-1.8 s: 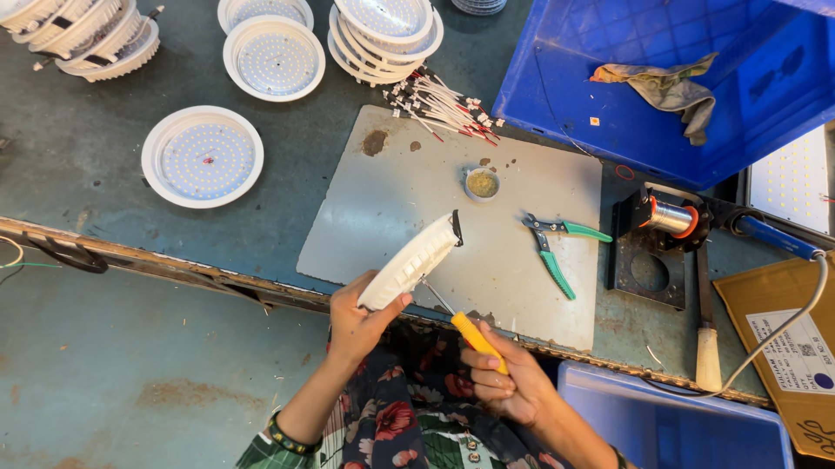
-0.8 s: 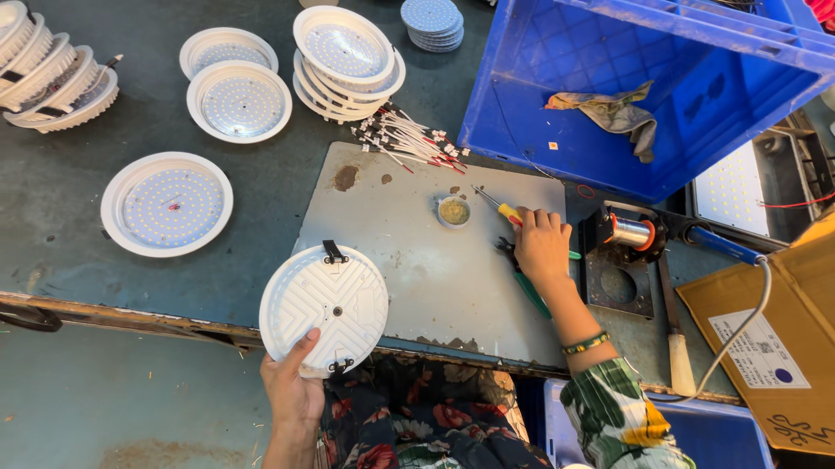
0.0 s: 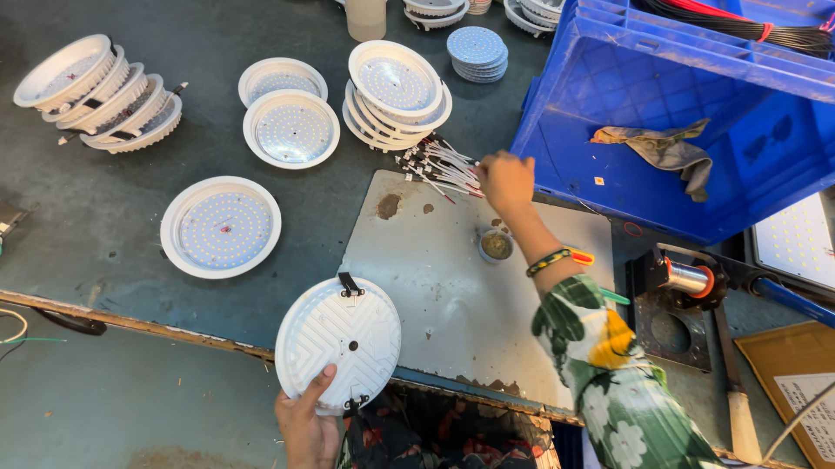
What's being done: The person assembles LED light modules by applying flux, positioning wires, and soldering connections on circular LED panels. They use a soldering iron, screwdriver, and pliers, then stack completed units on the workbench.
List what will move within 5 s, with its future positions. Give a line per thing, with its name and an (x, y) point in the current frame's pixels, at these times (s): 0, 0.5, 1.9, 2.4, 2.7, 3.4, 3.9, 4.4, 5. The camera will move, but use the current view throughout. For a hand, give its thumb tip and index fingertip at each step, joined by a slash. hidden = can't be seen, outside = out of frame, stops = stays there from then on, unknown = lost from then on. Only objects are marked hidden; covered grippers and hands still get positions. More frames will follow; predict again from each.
round white LED light housing: (339, 345) (356, 345) (354, 353) (355, 352) (365, 346) (419, 347) (431, 354) (435, 360) (461, 373)
short wire lead with white connector: (478, 165) (581, 192) (531, 184) (534, 182) (523, 242) (493, 405) (492, 404) (454, 384) hidden
left hand: (331, 370)/(318, 349) (347, 371)/(334, 350) (345, 379)/(331, 357) (346, 378)/(332, 355) (356, 372)/(346, 350) (417, 387)/(407, 361) (434, 401)/(417, 362) (440, 405)/(424, 380) (457, 423)/(459, 400)
right hand: (480, 164)/(482, 166) (602, 173)/(601, 178) (508, 234)/(497, 235) (507, 231)/(496, 232) (511, 252)/(509, 247) (467, 380)/(461, 380) (464, 382)/(456, 386) (465, 380)/(460, 379) (478, 389)/(469, 370)

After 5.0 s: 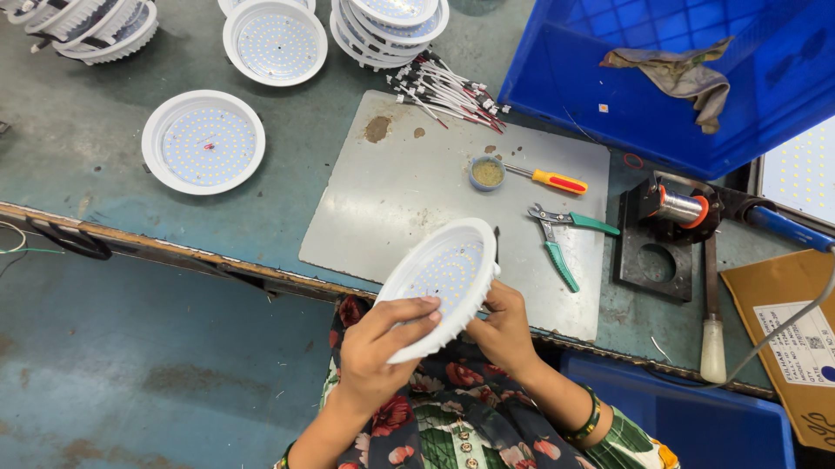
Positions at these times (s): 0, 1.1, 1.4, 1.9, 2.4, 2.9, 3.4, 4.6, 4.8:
round white LED light housing: (438, 289) (452, 308) (458, 309) (460, 310) (457, 309) (462, 314) (456, 309) (461, 314) (471, 323)
left hand: (432, 335)/(434, 313) (444, 354)/(452, 339) (450, 356)/(457, 340) (452, 355)/(459, 340) (445, 358)/(456, 342) (452, 361)/(462, 346) (448, 355)/(456, 340) (461, 362)/(464, 341) (464, 368)/(469, 349)
right hand: (459, 312)/(452, 295) (472, 338)/(464, 302) (466, 341)/(457, 303) (463, 341)/(452, 306) (466, 339)/(455, 306) (471, 343)/(459, 311) (485, 333)/(484, 304) (475, 345)/(481, 316) (500, 322)/(483, 306)

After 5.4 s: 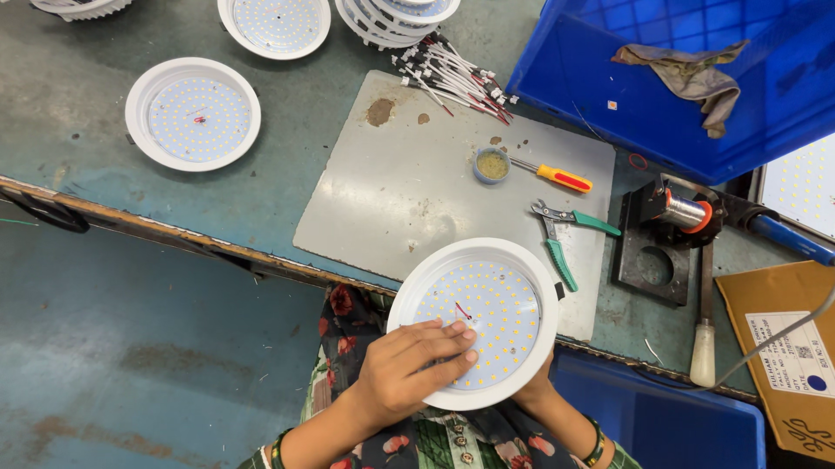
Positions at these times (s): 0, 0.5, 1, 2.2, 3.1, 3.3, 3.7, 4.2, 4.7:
round white LED light housing: (472, 323) (480, 326) (483, 332) (444, 263) (455, 259) stops
short wire lead with white connector: (465, 311) (474, 317) (480, 322) (442, 258) (453, 335) stops
left hand: (456, 366)/(470, 353) (460, 370)/(472, 359) (461, 373)/(473, 364) (440, 303)/(453, 285) (453, 260)/(455, 220) (457, 260)/(459, 223) (463, 266)/(461, 259) (457, 265)/(455, 262) (453, 264)/(453, 256)
right hand: (510, 336)/(497, 308) (490, 345)/(481, 313) (502, 331)/(489, 305) (472, 316)/(467, 307) (467, 275)/(460, 246) (475, 278)/(470, 251) (482, 287)/(477, 263) (520, 327)/(516, 321) (503, 357)/(497, 352)

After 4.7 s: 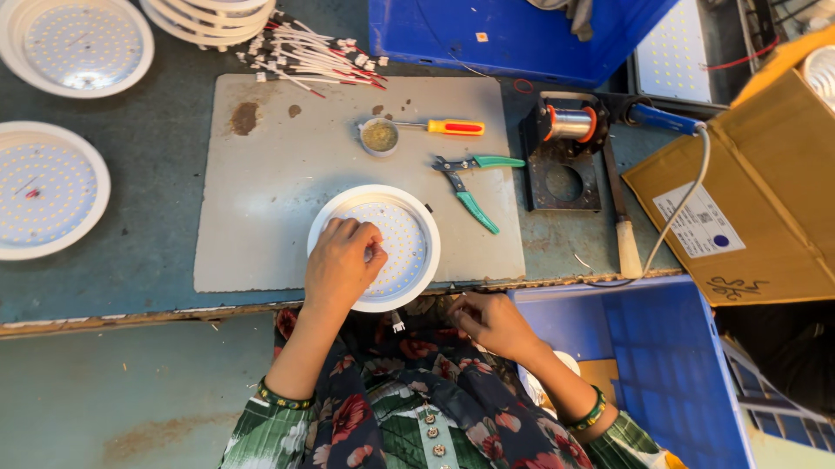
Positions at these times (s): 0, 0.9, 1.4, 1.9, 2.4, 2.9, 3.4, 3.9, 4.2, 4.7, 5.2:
blue soldering iron: (656, 117) (656, 117) (656, 117) (656, 117) (656, 117) (656, 117) (703, 139) (485, 252) (459, 250) (457, 247) (443, 234)
right hand: (460, 316)/(455, 313) (483, 323)/(474, 306) (491, 325)/(484, 315) (413, 311)/(421, 266) (412, 311)/(423, 275) (585, 187)/(608, 181) (692, 140)/(701, 142) (499, 269)/(512, 247) (470, 263)/(479, 246) (466, 258)/(475, 242) (450, 243)/(460, 228)

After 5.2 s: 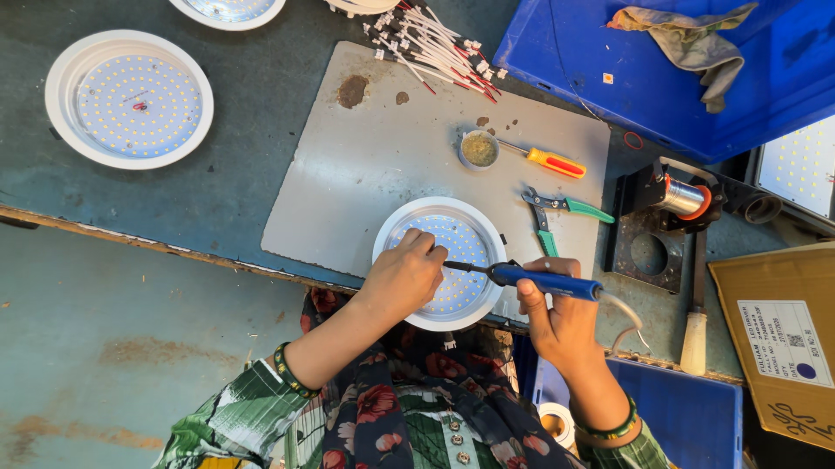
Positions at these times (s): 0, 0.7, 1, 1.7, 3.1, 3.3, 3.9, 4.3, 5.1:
round white LED light housing: (440, 263) (440, 263) (440, 263) (451, 252) (468, 275) stops
short wire lead with white connector: (449, 340) (449, 338) (447, 338) (424, 329) (464, 265) (403, 222) (401, 223) (405, 221) (408, 221)
blue soldering iron: (531, 278) (585, 285) (694, 311) (736, 339) (715, 333) (722, 331) (714, 325) (695, 317) (671, 321)
left hand: (437, 273)/(436, 262) (435, 271)/(434, 262) (432, 269)/(432, 260) (428, 302)/(459, 293) (421, 264)/(427, 246) (431, 275)/(435, 263) (462, 286)/(460, 275) (450, 280)/(445, 278) (459, 281)/(458, 276)
right hand: (522, 281)/(534, 268) (580, 288)/(592, 275) (721, 323)/(706, 311) (769, 356)/(733, 330) (755, 349)/(712, 313) (766, 353)/(714, 318) (733, 334)/(713, 325) (713, 324)/(692, 314) (680, 329)/(677, 317)

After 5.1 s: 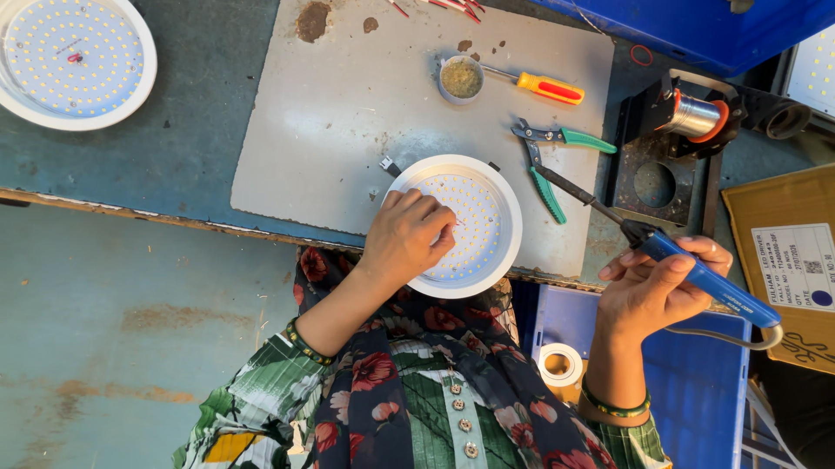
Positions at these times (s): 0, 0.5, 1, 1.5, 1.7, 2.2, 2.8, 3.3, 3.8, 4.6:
blue soldering iron: (671, 257) (658, 266) (635, 279) (588, 276) (581, 275) (559, 271) (555, 273) (562, 255) (570, 251) (571, 260)
right hand: (682, 265)/(681, 252) (655, 278)/(664, 262) (625, 284)/(640, 266) (571, 276)/(590, 261) (561, 274)/(581, 262) (537, 267)/(556, 256) (526, 266)/(549, 255) (539, 244)/(558, 239) (556, 238)/(570, 238) (554, 250)/(571, 247)

